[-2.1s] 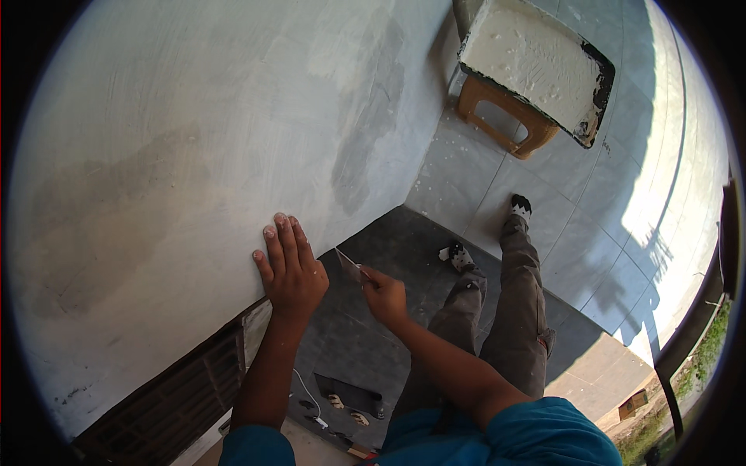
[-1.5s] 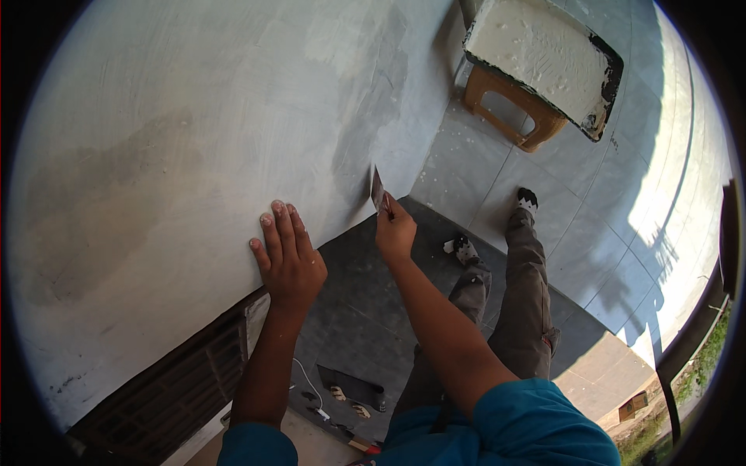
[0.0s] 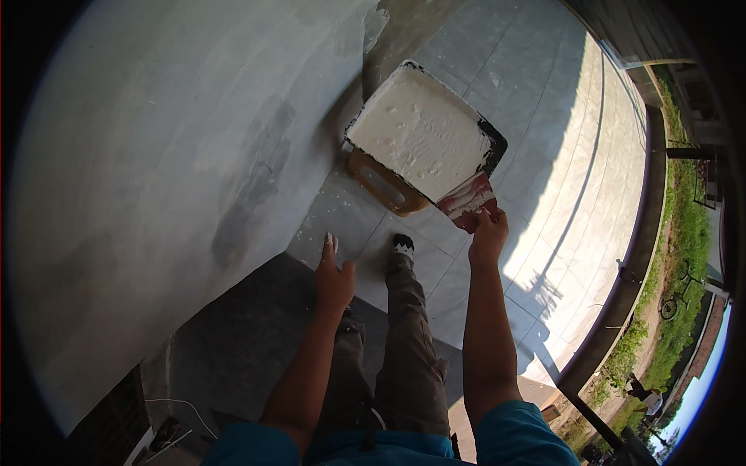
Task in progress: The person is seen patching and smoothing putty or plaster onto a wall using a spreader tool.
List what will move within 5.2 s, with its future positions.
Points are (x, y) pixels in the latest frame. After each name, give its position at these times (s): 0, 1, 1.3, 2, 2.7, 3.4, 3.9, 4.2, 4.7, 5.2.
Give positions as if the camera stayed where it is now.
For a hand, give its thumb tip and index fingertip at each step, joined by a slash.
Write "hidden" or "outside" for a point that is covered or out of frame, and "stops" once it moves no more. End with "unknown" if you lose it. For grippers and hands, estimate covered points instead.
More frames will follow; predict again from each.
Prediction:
red putty spreader: (467, 202) (424, 192) (428, 182) (441, 161) (425, 196) (422, 178) (438, 162) (447, 165) stops
left hand: (343, 262)/(326, 235) (396, 201)/(400, 201) (390, 200)/(398, 203) (392, 200)/(397, 203) (398, 205)/(398, 201) stops
right hand: (480, 212)/(485, 208) (433, 180)/(432, 175) (434, 173)/(432, 169) (451, 160)/(451, 157) (431, 183)/(430, 179) (434, 163)/(428, 162) (453, 161)/(448, 156) (459, 166)/(458, 163) stops

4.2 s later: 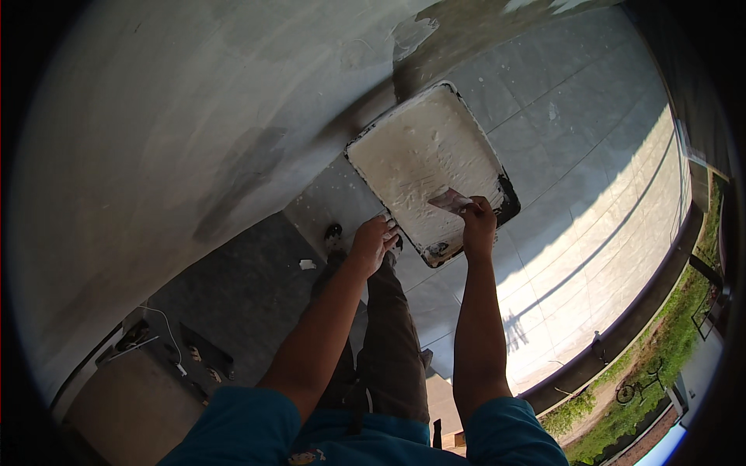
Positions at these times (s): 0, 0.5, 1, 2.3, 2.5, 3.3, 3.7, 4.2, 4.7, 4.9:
red putty spreader: (451, 202) (455, 201) (454, 201) (454, 196) (409, 183) (199, 167) (210, 149) (282, 142) (290, 123) (193, 184)
left hand: (385, 223)/(390, 220) (386, 223)/(390, 219) (387, 224)/(391, 219) (338, 216)/(338, 197) (285, 225)/(284, 194) (115, 291)/(99, 246) (129, 274)/(118, 227) (132, 281)/(121, 238) (149, 266)/(135, 218) (139, 274)/(122, 223)
right hand: (463, 208)/(463, 204) (466, 208)/(469, 204) (467, 208)/(470, 204) (460, 210)/(459, 200) (418, 200)/(418, 186) (214, 200)/(227, 166) (217, 185)/(231, 152) (264, 170)/(276, 143) (266, 157)/(283, 135) (213, 214)/(223, 181)

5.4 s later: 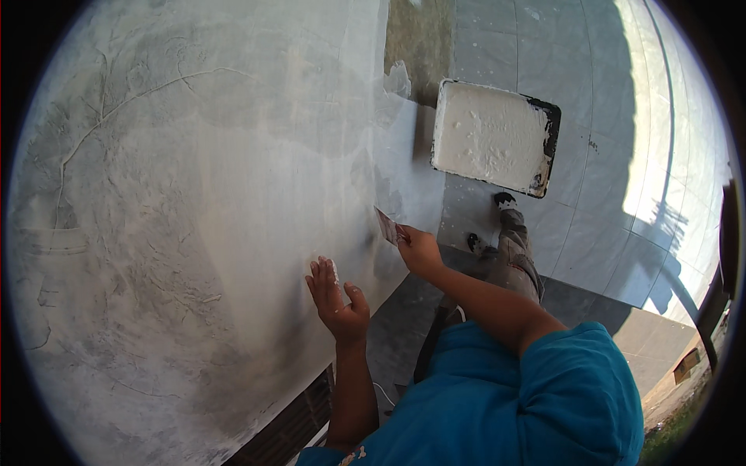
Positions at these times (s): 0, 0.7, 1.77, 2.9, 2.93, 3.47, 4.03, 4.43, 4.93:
red putty spreader: (387, 227) (394, 159) (362, 161) (378, 164) (368, 174) (360, 201) (382, 150) (349, 146) (418, 148)
left hand: (345, 286)/(327, 261) (359, 283)/(346, 259) unknown
right hand: (398, 236)/(393, 224) (399, 175)/(399, 171) (362, 184)/(361, 170) (385, 188)/(386, 180) (376, 199)/(377, 190) (377, 208)/(374, 198) (391, 160)/(386, 147) (364, 169)/(353, 144) (440, 159)/(435, 147)

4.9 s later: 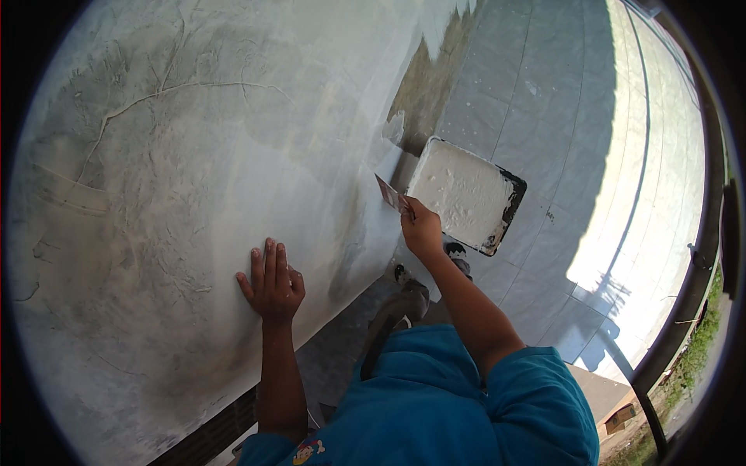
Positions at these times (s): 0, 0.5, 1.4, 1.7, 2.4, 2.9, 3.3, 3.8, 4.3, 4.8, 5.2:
red putty spreader: (392, 195) (480, 204) (452, 221) (453, 216) (478, 210) (424, 185) (345, 158) (334, 184) (336, 189) (342, 185) (316, 206)
right hand: (408, 209)/(407, 196) (489, 203)/(494, 198) (459, 214)/(457, 208) (465, 213)/(461, 210) (487, 215)/(488, 211) (434, 195)/(430, 184) (354, 180)/(353, 163) (343, 202)/(341, 183) (355, 199)/(349, 183) (357, 206)/(355, 182) (333, 225)/(325, 200)

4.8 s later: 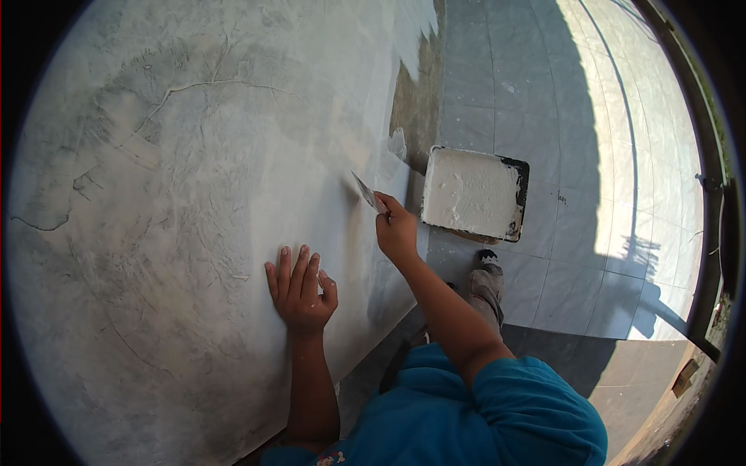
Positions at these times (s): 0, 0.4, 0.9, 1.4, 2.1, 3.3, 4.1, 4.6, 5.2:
red putty spreader: (367, 192) (346, 214) (346, 203) (308, 134) (360, 166) (407, 154) (401, 186) (399, 197) (254, 288)
right hand: (384, 209)/(378, 187) (365, 231)/(354, 207) (369, 222)/(366, 196) (313, 175)/(316, 140) (372, 187)/(368, 161) (400, 155)/(396, 153) (410, 184)/(405, 179) (404, 193)/(402, 189) (269, 304)/(262, 296)

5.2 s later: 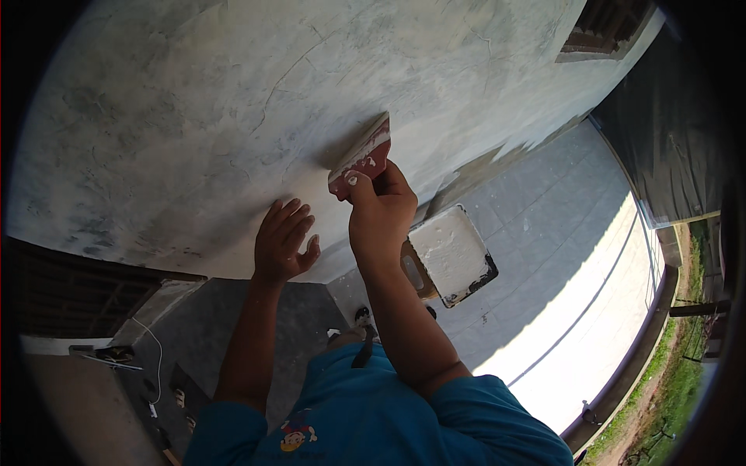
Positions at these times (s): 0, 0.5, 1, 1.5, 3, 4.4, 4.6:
red putty spreader: (360, 158) (385, 167) (430, 207) (461, 169) (415, 181) (475, 145) (464, 136)
left hand: (312, 237)/(311, 221) (314, 265)/(312, 251) (335, 252)/(337, 225) (393, 187)/(402, 159) (384, 186)/(391, 169) (388, 187)/(394, 173) (387, 188)/(395, 176)
right hand: (359, 178)/(354, 168) (387, 186)/(382, 174) (432, 218)/(427, 211) (459, 182)/(462, 175) (418, 200)/(426, 184) (477, 158)/(473, 152) (457, 155)/(462, 143)

